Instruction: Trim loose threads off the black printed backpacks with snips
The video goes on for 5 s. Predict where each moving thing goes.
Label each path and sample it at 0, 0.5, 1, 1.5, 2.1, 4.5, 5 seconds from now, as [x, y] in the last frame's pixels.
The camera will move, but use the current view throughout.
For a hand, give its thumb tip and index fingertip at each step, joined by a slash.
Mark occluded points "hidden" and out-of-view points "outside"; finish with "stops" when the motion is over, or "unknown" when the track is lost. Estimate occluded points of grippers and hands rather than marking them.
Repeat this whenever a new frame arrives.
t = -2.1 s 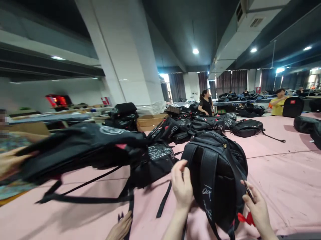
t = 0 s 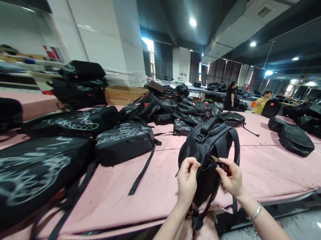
black printed backpack: [206, 163] [207, 165] [207, 163] [207, 165] [208, 163] [195, 190] [195, 190]
thread snips with red ribbon: [221, 164] [214, 166] [213, 163] [218, 154] [219, 147] [205, 218] [212, 221]
left hand: [196, 162]/[197, 166] [197, 161]/[197, 165] [196, 164]/[197, 169] [200, 157]/[201, 159] [192, 154]/[190, 149] unknown
right hand: [219, 169]/[219, 161] [214, 171]/[213, 163] [215, 167]/[213, 162] [216, 155]/[219, 144] [216, 148]/[218, 139] [204, 219]/[201, 212] [208, 222]/[204, 218]

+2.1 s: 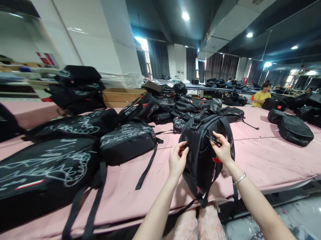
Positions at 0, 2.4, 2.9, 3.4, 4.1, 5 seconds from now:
black printed backpack: [205, 157] [194, 183] [193, 183] [195, 180] [194, 180] [195, 184]
thread snips with red ribbon: [215, 141] [205, 207] [211, 210] [226, 203] [232, 185] [237, 182]
right hand: [212, 142]/[213, 133] [204, 208]/[201, 202] [207, 210]/[204, 207] [223, 201]/[220, 202] [227, 185]/[228, 188] [233, 181]/[231, 185]

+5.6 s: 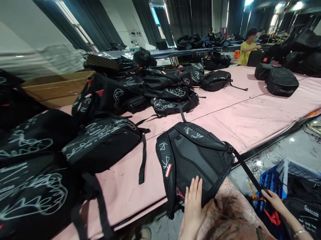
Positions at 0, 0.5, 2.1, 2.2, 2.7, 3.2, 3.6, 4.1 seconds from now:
thread snips with red ribbon: [265, 191] [264, 187] [248, 168] [249, 168] [239, 162] [190, 170] [177, 167] [175, 168]
right hand: [262, 192]/[266, 199] [258, 179]/[263, 189] [244, 167]/[240, 167] [245, 168]/[241, 168] [234, 163]/[233, 163] [193, 170]/[192, 167] [180, 166]/[181, 165] [176, 167]/[176, 166]

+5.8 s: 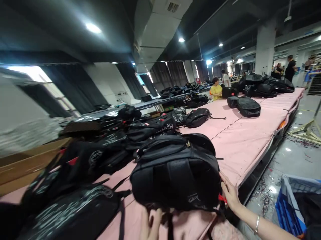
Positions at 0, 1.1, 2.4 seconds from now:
black printed backpack: [177, 175] [174, 189] [179, 194]
thread snips with red ribbon: [222, 187] [196, 175] [174, 178]
right hand: [222, 183]/[219, 173] [194, 177]/[191, 166] [177, 183]/[180, 180]

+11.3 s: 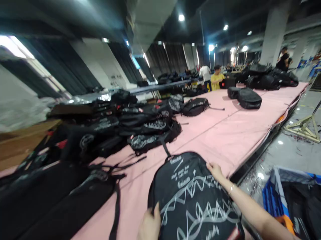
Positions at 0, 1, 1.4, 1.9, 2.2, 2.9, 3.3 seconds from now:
thread snips with red ribbon: [211, 165] [256, 210] [257, 224] outside outside [261, 231] [261, 225]
black printed backpack: [192, 203] [194, 211] [192, 209] [190, 208] stops
left hand: [157, 204]/[154, 210] [238, 220]/[242, 217] [246, 221]/[247, 226] [245, 219]/[245, 225] [246, 218]/[245, 224] [238, 207]/[243, 200] [233, 227]/[234, 232]
right hand: [207, 162]/[209, 167] [252, 208]/[254, 214] unknown

